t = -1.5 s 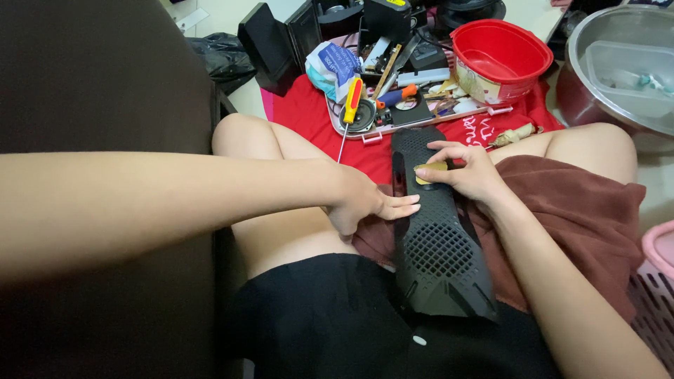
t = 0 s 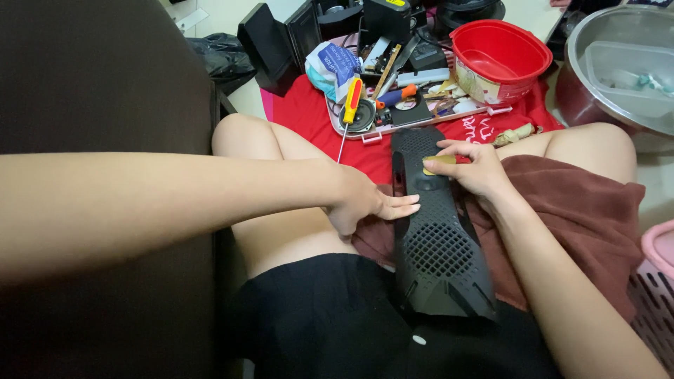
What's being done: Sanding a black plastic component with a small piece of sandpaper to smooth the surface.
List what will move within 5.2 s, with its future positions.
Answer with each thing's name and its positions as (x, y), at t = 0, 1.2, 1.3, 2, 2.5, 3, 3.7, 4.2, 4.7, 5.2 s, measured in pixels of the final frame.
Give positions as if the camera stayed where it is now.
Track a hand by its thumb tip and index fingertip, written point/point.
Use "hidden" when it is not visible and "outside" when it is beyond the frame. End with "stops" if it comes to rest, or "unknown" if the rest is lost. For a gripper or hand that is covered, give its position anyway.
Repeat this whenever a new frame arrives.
small yellow sandpaper piece: (438, 164) (437, 168) (439, 165) (443, 167) (439, 145) stops
right hand: (426, 164)/(435, 156) (426, 168)/(434, 160) (428, 167)/(435, 159) (431, 169)/(438, 160) (426, 147)/(437, 140) (427, 153)/(436, 143) stops

